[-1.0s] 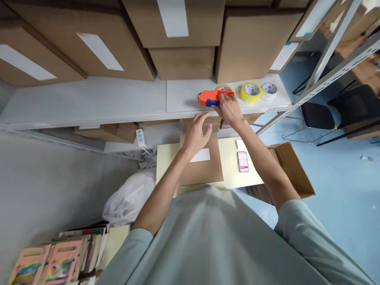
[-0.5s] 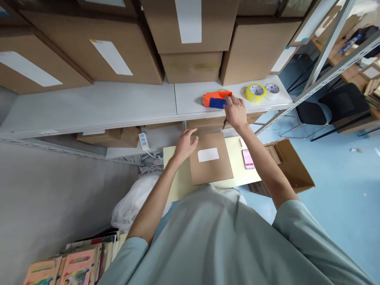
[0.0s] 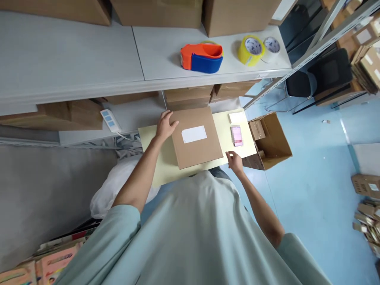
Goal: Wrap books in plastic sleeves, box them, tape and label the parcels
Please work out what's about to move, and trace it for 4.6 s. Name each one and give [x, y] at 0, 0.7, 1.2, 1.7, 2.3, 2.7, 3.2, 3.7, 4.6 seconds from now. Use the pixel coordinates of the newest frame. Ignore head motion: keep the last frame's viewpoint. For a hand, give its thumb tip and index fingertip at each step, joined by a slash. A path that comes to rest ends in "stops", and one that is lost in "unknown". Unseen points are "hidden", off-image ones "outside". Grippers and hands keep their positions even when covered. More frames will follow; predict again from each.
flat taped cardboard parcel: [195, 137] [199, 140] [209, 143] stops
left hand: [178, 121]/[174, 112] [177, 145]/[167, 141] [198, 162]/[191, 166] [197, 161]/[187, 161] [237, 122]/[236, 115] [226, 122]/[226, 121] [228, 122]/[228, 120] [227, 118]/[226, 118] [230, 115]/[229, 116]
right hand: [226, 152]/[225, 156] [228, 133]/[228, 140] [225, 118]/[223, 111] [225, 119]/[223, 115] [240, 122]/[237, 121] [240, 122]/[238, 121] [240, 120]/[239, 119] [244, 119]/[240, 116] [236, 118]/[235, 117]

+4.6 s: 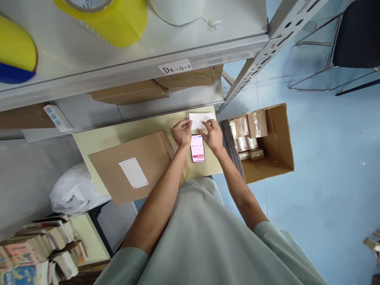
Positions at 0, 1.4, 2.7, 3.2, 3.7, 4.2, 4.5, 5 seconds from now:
white adhesive label: [201, 120] [220, 118] [232, 129] [184, 152] [134, 179] [69, 215] [16, 235] outside
left hand: [191, 120]/[191, 121] [206, 128]/[208, 112] [213, 131]/[209, 115] unknown
right hand: [198, 127]/[200, 122] [230, 117]/[226, 122] [244, 128]/[238, 135] [195, 166]/[189, 161] [144, 199]/[155, 178] [49, 244]/[93, 223] outside/[47, 248] outside/[10, 260]

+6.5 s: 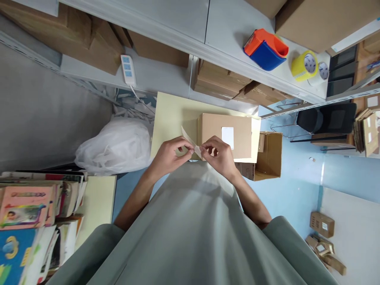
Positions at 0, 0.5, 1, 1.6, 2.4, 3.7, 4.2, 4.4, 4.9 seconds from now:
white adhesive label: [191, 141] [198, 135] [203, 137] [231, 133] [249, 141] [233, 139] [227, 138] stops
label backing paper: hidden [168, 134] [43, 77] hidden hidden hidden hidden hidden hidden
left hand: [191, 150]/[193, 153] [148, 136]/[150, 136] [104, 109]/[59, 86] [229, 148]/[224, 139] [249, 140]/[236, 142] [240, 151]/[230, 158] [233, 148]/[226, 155] [232, 148]/[226, 155] [231, 147]/[224, 153]
right hand: [201, 147]/[201, 152] [217, 139]/[218, 143] [215, 143]/[215, 149] [242, 139]/[237, 144] [265, 142]/[259, 144] [236, 128]/[236, 130] [229, 127]/[229, 129] [229, 126]/[228, 128] [228, 126]/[225, 127]

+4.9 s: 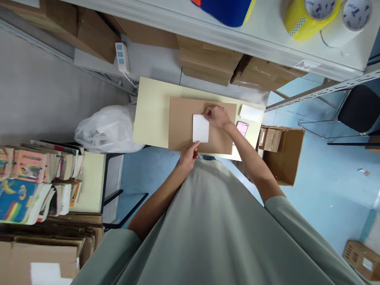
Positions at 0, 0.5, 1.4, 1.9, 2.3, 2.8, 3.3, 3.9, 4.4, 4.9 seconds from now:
left hand: [202, 140]/[196, 146] [201, 140]/[196, 146] [201, 139]/[195, 149] [199, 139]/[194, 152] [199, 138]/[194, 152] [199, 140]/[196, 152] [199, 140]/[196, 151] [199, 144]/[198, 147] [191, 143]/[194, 147] [191, 141]/[194, 147]
right hand: [206, 115]/[205, 116] [206, 115]/[204, 117] [197, 122]/[201, 124] [201, 125]/[204, 125] [194, 122]/[196, 125] [205, 133]/[208, 140] [197, 136]/[198, 139] [201, 141]/[201, 140] stops

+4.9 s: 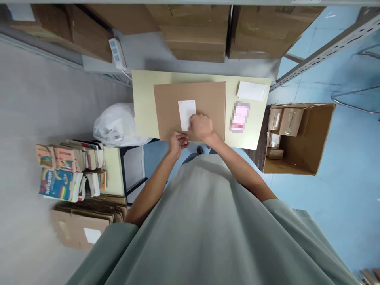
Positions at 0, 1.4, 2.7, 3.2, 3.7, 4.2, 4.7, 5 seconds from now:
flat taped cardboard parcel: [191, 111] [190, 148] [306, 178] [292, 157] [287, 150] [283, 147] stops
white adhesive label: [188, 114] hidden [345, 177] [316, 153] hidden hidden hidden hidden
right hand: [192, 127]/[191, 126] [212, 181]/[224, 157] [371, 209]/[363, 197] [335, 173]/[326, 172] [323, 158]/[317, 155] [322, 163]/[310, 155] [294, 184]/[282, 168] [216, 202]/[214, 184]

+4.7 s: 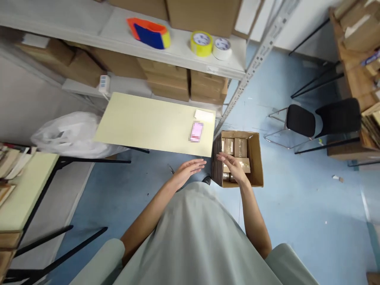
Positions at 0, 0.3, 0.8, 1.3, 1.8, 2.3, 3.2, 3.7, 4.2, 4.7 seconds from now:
blue picture book: outside outside outside outside outside outside outside outside [65, 103] [85, 111]
left hand: [200, 163]/[204, 161] [133, 173]/[147, 169] outside/[28, 208] outside outside outside outside outside [4, 114]/[45, 113] [67, 113]/[81, 117]
right hand: [221, 158]/[217, 154] [155, 166]/[159, 161] [20, 188]/[42, 181] outside outside outside outside outside [61, 101]/[82, 109] [62, 105]/[77, 109]

